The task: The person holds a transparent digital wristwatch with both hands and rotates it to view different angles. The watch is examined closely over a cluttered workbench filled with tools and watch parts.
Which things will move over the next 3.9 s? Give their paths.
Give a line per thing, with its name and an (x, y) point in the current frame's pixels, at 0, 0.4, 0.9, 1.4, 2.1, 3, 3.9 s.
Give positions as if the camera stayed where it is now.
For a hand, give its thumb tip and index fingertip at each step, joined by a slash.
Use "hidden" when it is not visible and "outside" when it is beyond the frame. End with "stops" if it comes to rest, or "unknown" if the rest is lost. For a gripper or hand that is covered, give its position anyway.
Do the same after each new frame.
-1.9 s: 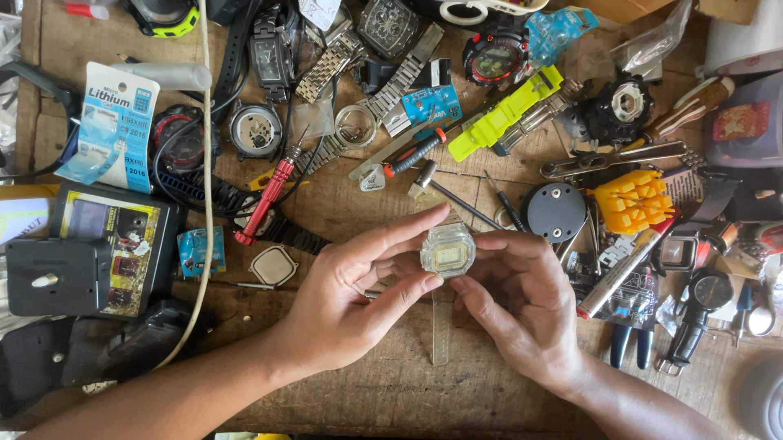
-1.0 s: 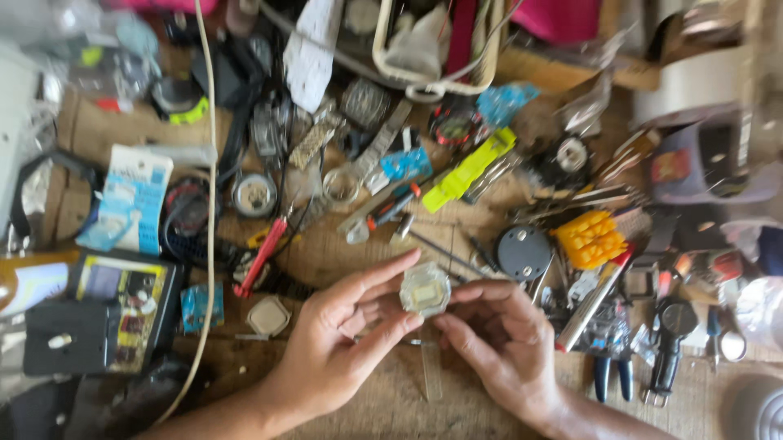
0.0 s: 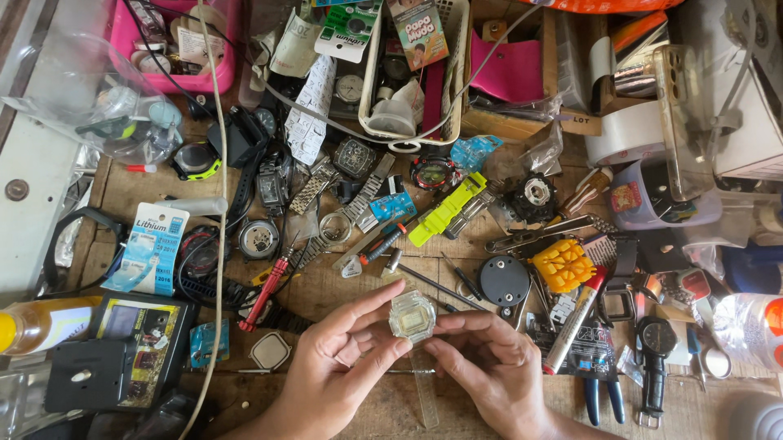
right hand: (431, 351)/(439, 328) (430, 351)/(436, 327) (433, 352)/(446, 319) (430, 353)/(437, 312) (430, 354)/(439, 312) stops

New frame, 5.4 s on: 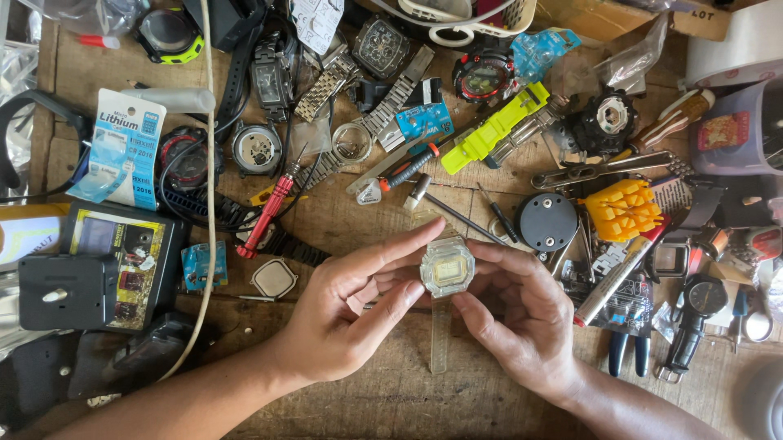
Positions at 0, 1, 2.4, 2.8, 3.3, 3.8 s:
transparent digital wristwatch: (448, 269) (449, 264) outside (739, 139) (690, 151) (676, 156)
left hand: (420, 291)/(442, 227) (426, 291)/(438, 211) (449, 303)/(466, 251) (447, 303)/(468, 258) (445, 302)/(470, 270) (420, 297)/(441, 283)
right hand: (459, 303)/(472, 252) (460, 301)/(475, 250) outside (779, 173)/(776, 153) (723, 186)/(721, 171) (721, 171)/(718, 160)

